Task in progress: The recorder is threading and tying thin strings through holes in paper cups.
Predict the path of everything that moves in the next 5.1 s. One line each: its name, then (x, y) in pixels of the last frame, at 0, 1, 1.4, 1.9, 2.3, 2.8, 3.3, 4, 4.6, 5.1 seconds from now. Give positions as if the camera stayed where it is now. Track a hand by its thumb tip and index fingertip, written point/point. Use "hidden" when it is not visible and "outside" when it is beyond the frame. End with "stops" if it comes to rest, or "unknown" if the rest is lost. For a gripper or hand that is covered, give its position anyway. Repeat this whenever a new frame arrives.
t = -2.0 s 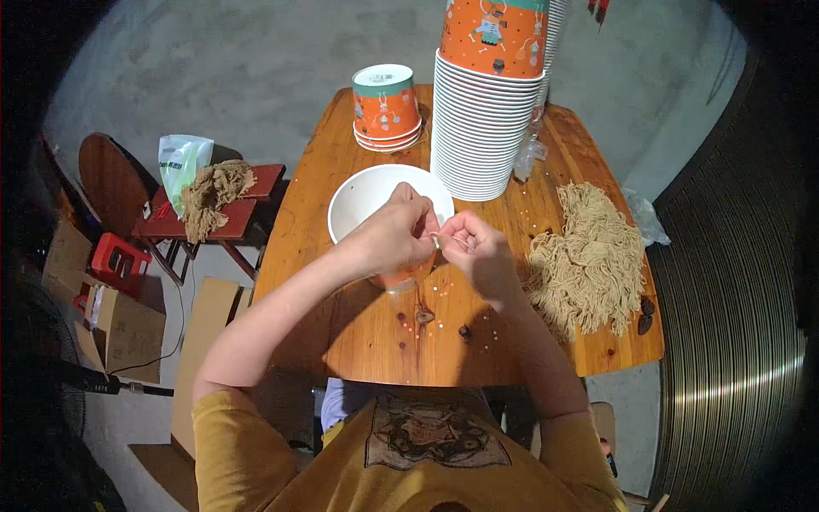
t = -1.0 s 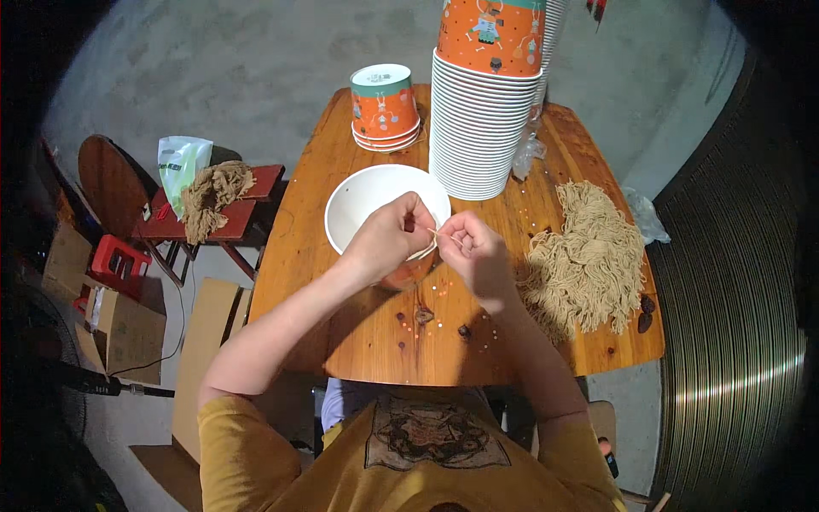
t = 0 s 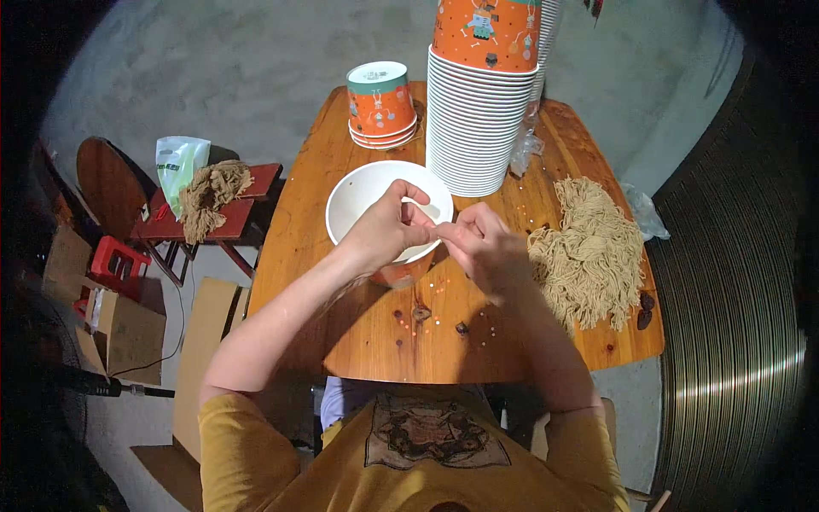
thin beige string: (431, 224) (445, 234) (436, 225) (441, 236) (440, 235) (441, 232) (445, 238) (432, 216) (425, 218) (422, 213)
left hand: (430, 234)/(423, 205) (439, 229)/(423, 202) (437, 234)/(428, 208) (432, 235)/(432, 237) (426, 231)/(425, 231) (428, 226)/(420, 223) (427, 226)/(418, 220) (429, 241)/(432, 220) (406, 249)/(406, 235) (395, 256)/(395, 246)
right hand: (447, 242)/(446, 230) (458, 219)/(451, 237) (449, 231)/(449, 234) (450, 228)/(446, 232) (450, 231)/(451, 235) (440, 237)/(444, 229) (451, 242)/(455, 233) (438, 214)/(427, 208) (438, 186)/(432, 183) (421, 192)/(420, 190)

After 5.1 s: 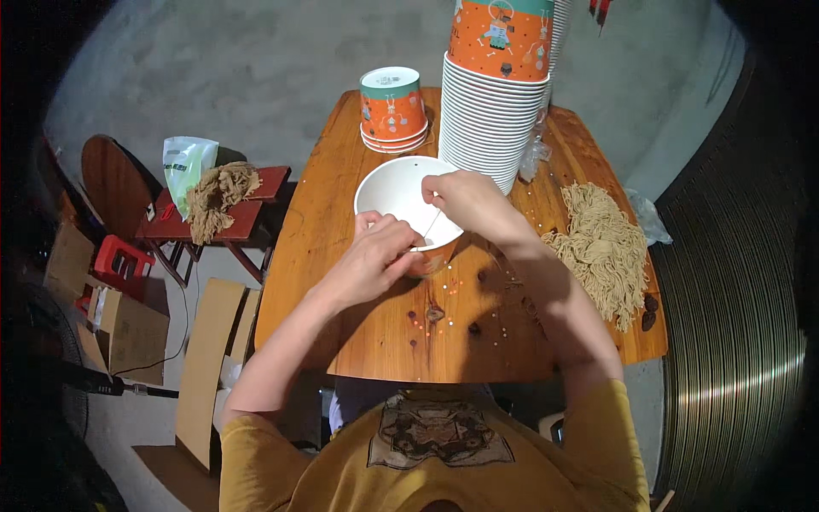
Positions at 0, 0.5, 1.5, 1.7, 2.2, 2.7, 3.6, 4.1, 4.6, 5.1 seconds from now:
orange paper cup with white interior: (409, 214) (390, 224) (397, 216) (396, 216) (397, 217) (398, 216) (398, 217) (391, 222) (396, 225) (400, 226)
thin beige string: (436, 216) (421, 181) (456, 215) (435, 212) (446, 217) (448, 216) (446, 215) (433, 208) (429, 209) (437, 211)
left hand: (412, 257)/(412, 248) (337, 204)/(338, 203) (413, 260)/(417, 243) (410, 259)/(423, 237) (415, 258)/(421, 234) (417, 258)/(422, 233) (418, 257)/(422, 231) (418, 244)/(433, 232) (424, 225)/(418, 237) (450, 235)/(442, 243)
right hand: (436, 196)/(435, 194) (495, 175)/(479, 165) (527, 213)/(516, 215) (460, 246)/(460, 246) (450, 260)/(453, 254) (451, 256)/(461, 257) (446, 253)/(456, 255) (441, 252)/(449, 250) (447, 256)/(455, 253) (452, 255)/(461, 252)

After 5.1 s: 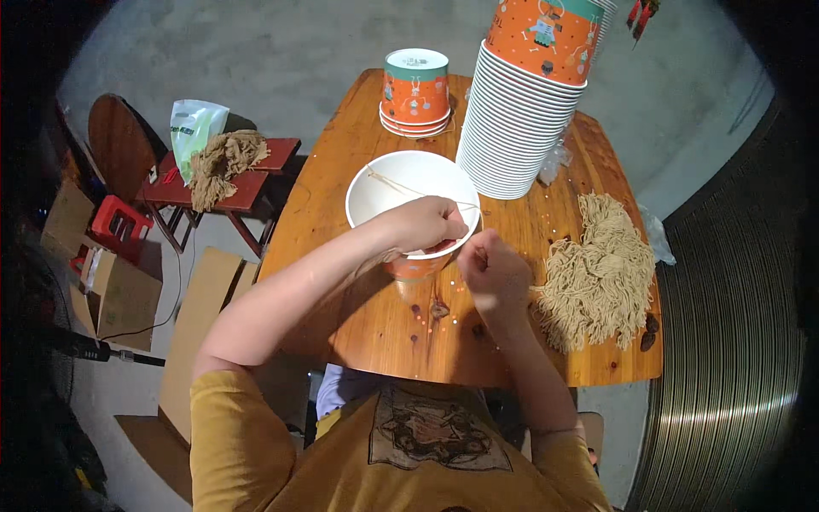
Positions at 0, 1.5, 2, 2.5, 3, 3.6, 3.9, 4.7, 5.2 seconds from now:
thin beige string: (454, 205) (463, 213) (463, 216) (475, 216) (457, 210) (457, 214) (460, 209) (472, 210) (469, 207)
left hand: (465, 231)/(455, 238) (472, 217)/(468, 219) (470, 227)/(474, 229) (465, 222)/(468, 219) (470, 224)/(475, 225) (466, 214)/(467, 217) (474, 222)/(479, 224) (471, 211)/(473, 215) (471, 207)/(473, 208)
right hand: (465, 252)/(475, 251) (477, 213)/(478, 217) (460, 209)/(463, 209) (480, 198)/(480, 202) (463, 207)/(466, 206) (463, 223)/(468, 219) (463, 201)/(466, 198) (488, 212)/(482, 214) (480, 216)/(481, 217)

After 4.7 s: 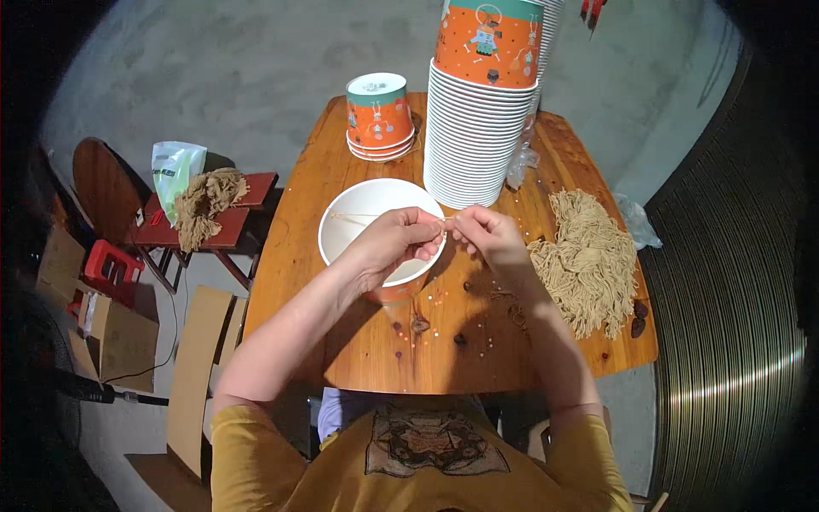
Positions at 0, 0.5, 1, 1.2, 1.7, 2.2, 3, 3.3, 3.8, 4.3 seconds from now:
thin beige string: (438, 225) (435, 223) (439, 228) (441, 229) (443, 228) (442, 229) (443, 229) (440, 227) (428, 240) (440, 229)
right hand: (453, 225)/(449, 228) (446, 230)/(448, 231) (451, 220)/(449, 235) (453, 219)/(449, 233) (453, 230)/(453, 228) (452, 237)/(453, 238) (460, 232)/(471, 235) (455, 237)/(465, 242) (438, 249)/(446, 248) (468, 224)/(465, 212)

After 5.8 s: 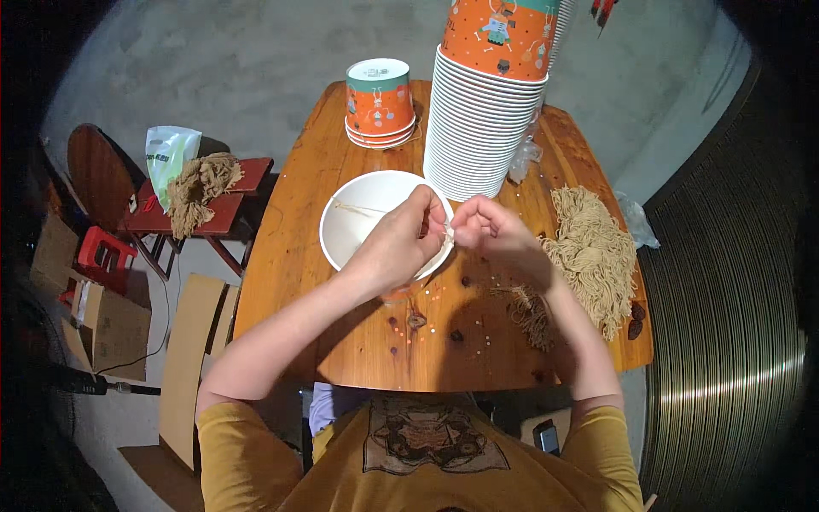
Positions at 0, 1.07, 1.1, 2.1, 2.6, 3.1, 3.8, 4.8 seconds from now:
left hand: (440, 238)/(434, 223) (436, 238)/(430, 236) (436, 237)/(429, 235) (444, 235)/(446, 211) (445, 236)/(447, 215) (444, 235)/(445, 209) (447, 249)/(447, 225) (437, 244)/(435, 238)

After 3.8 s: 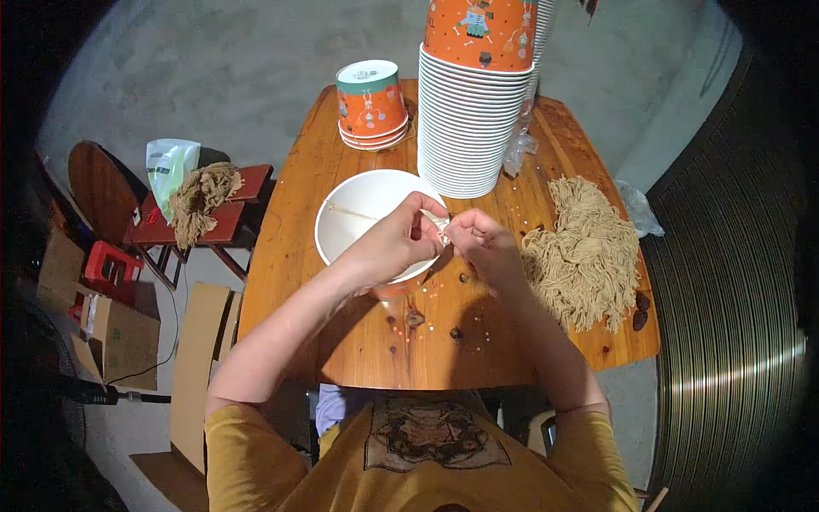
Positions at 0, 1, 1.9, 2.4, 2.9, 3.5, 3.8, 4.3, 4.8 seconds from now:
thin beige string: (440, 230) (440, 234) (445, 234) (442, 233) (445, 231) (448, 230) (448, 228) (446, 232) (429, 214)
left hand: (441, 246)/(440, 223) (432, 243)/(430, 237) (437, 237)/(434, 237) (435, 237)/(432, 239) (442, 238)/(438, 233) (441, 232)/(434, 233) (437, 231)/(428, 233) (434, 232)/(427, 234) (433, 279)/(408, 260)
right hand: (452, 231)/(451, 235) (453, 233)/(448, 234) (443, 243)/(444, 232) (452, 234)/(455, 229) (458, 231)/(462, 222) (464, 232)/(467, 224) (469, 233)/(466, 229) (459, 237)/(467, 231) (474, 229)/(471, 222)

